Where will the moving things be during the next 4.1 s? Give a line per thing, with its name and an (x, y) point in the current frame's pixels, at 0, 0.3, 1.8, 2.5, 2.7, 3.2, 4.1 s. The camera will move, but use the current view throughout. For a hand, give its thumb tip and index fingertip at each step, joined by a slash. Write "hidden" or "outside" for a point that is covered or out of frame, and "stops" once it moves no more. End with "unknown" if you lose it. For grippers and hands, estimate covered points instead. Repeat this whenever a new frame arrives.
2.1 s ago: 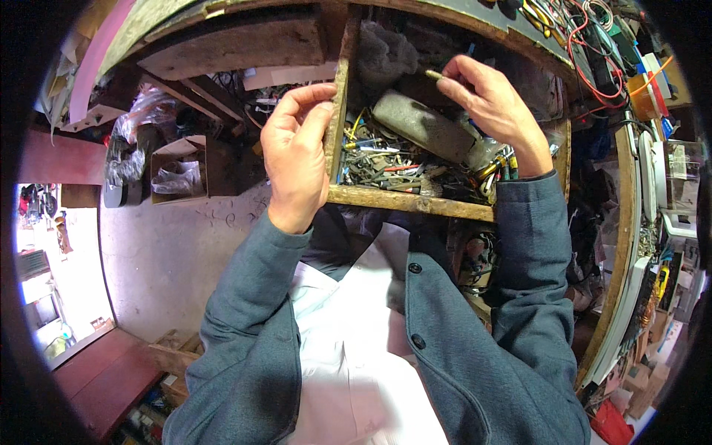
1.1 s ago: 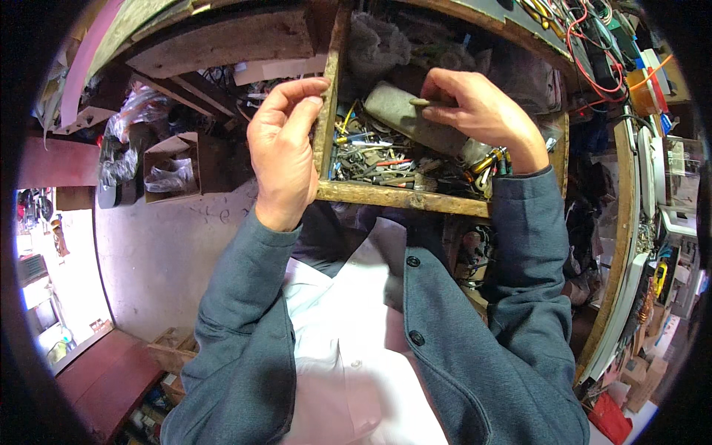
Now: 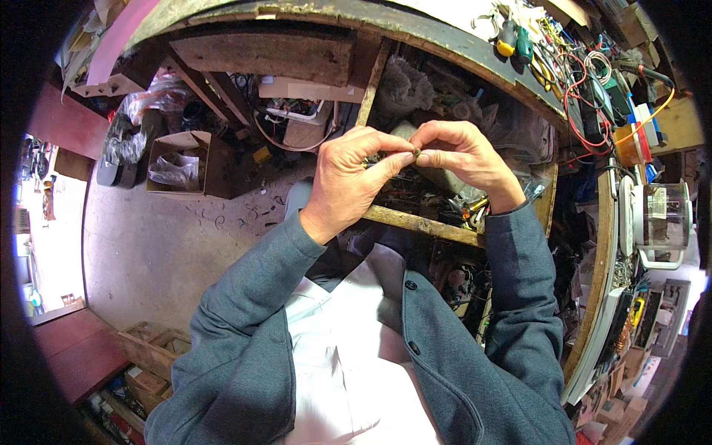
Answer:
small brass cylindrical tool: (417, 154) (417, 152) (405, 154) (403, 144) (402, 141) (409, 174) hidden
left hand: (406, 160)/(408, 150) (405, 158)/(408, 150) (405, 165)/(408, 152) (401, 150)/(403, 145) (336, 111)/(358, 117) (331, 110)/(353, 119) (347, 112)/(366, 125)
right hand: (417, 161)/(411, 153) (416, 162)/(407, 155) (409, 168)/(402, 159) (405, 172)/(396, 164) (407, 163)/(405, 159) (409, 186)/(406, 175) (376, 187)/(373, 184)

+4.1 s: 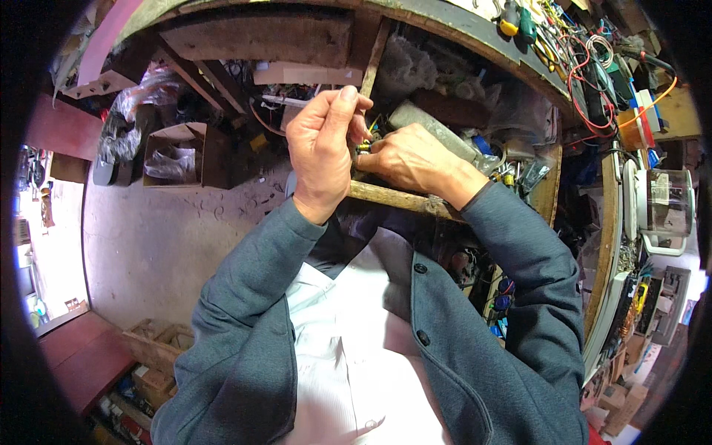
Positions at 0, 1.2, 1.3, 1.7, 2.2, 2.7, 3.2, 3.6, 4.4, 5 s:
small brass cylindrical tool: hidden (425, 113) (423, 109) (401, 115) (402, 116) (404, 115) (403, 117) (401, 116) (397, 119) (392, 113)
thin metal pin: hidden (404, 119) (395, 116) (377, 109) (383, 113) (389, 114) (388, 114) (387, 106) (384, 97) (376, 93)
left hand: (348, 91)/(368, 104) (394, 120)/(392, 109) (381, 113)/(381, 106) (362, 105)/(364, 101) (372, 109)/(371, 104) (380, 112)/(380, 107) (377, 110)/(378, 105) (373, 107)/(378, 94) (397, 130)/(399, 112) (393, 125)/(391, 108)
right hand: (379, 169)/(375, 166) (405, 125)/(405, 123) (404, 124)/(403, 120) (407, 118)/(403, 120) (407, 122)/(404, 125) (407, 123)/(409, 117) (410, 118)/(407, 124) (413, 119)/(399, 119) (395, 148)/(400, 125) (401, 139)/(405, 139)

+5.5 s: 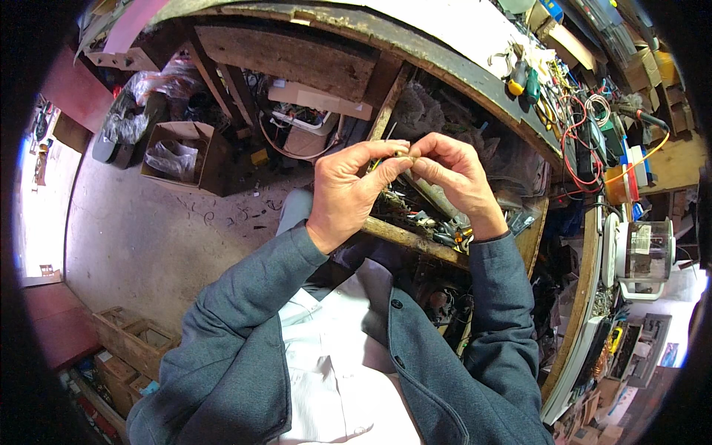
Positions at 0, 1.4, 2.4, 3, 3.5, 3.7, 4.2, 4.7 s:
small brass cylindrical tool: (405, 154) (421, 150) (420, 151) (412, 160) (410, 162) (408, 163) (408, 161) (405, 158)
thin metal pin: (392, 133) (396, 152) (396, 154) (401, 158) (398, 159) (398, 159) hidden hidden
left hand: (399, 163)/(401, 147) (387, 157)/(387, 154) (387, 158)/(387, 154) (392, 159)/(392, 144) (389, 158)/(390, 143) (387, 158)/(391, 144) (393, 158)/(393, 147) (388, 150)/(391, 145)
right hand: (414, 159)/(408, 161) (423, 154)/(421, 147) (423, 155)/(421, 148) (417, 161)/(407, 159) unknown

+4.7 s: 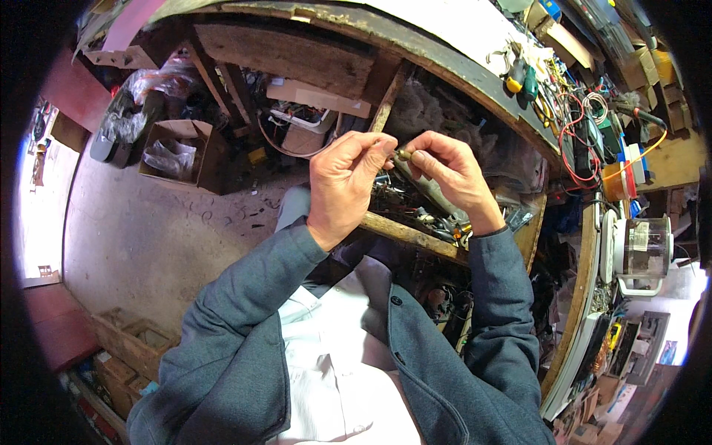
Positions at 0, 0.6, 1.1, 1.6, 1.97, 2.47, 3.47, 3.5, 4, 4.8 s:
left hand: (388, 146)/(391, 141) (403, 158)/(398, 128) (402, 156)/(403, 146) (399, 159)/(399, 150) (400, 159)/(403, 146) (402, 159)/(404, 149) (379, 147)/(383, 136) (379, 147)/(383, 136) (384, 149)/(389, 139) (386, 153)/(389, 145)

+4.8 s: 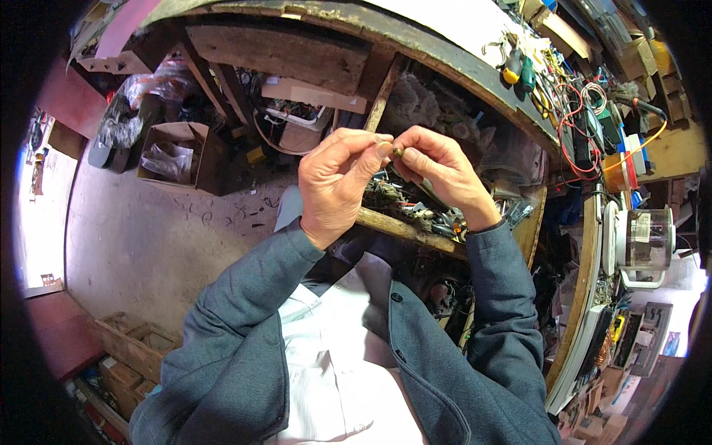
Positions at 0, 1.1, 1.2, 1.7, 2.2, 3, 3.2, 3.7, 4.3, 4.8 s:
thin metal pin: hidden hidden hidden hidden hidden (386, 132) (392, 133) (384, 145) (379, 146) (376, 143)
right hand: (401, 152)/(393, 157) (404, 152)/(394, 161) (405, 152)/(395, 161) (406, 151)/(397, 165) (406, 150)/(396, 165) (410, 148)/(402, 154) (411, 158)/(406, 158) (404, 167)/(403, 164) stops

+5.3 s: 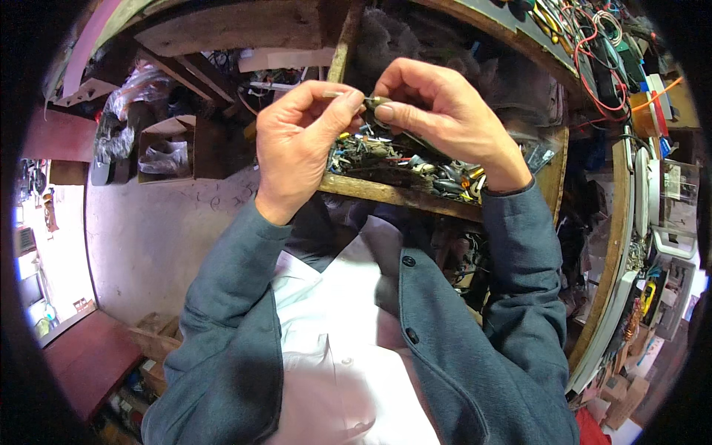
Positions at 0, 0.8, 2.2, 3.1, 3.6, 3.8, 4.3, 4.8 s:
small brass cylindrical tool: (379, 102) (399, 131) hidden hidden hidden hidden hidden hidden
thin metal pin: (346, 96) (336, 84) stops
left hand: (350, 97)/(354, 95) (328, 90)/(333, 77) (320, 93)/(331, 78) stops
right hand: (378, 112)/(380, 102) (393, 146)/(385, 132) (409, 167)/(405, 159) (393, 156)/(386, 149) (399, 159)/(398, 150) (392, 158)/(383, 142) (404, 185)/(366, 174) (411, 165)/(384, 158)

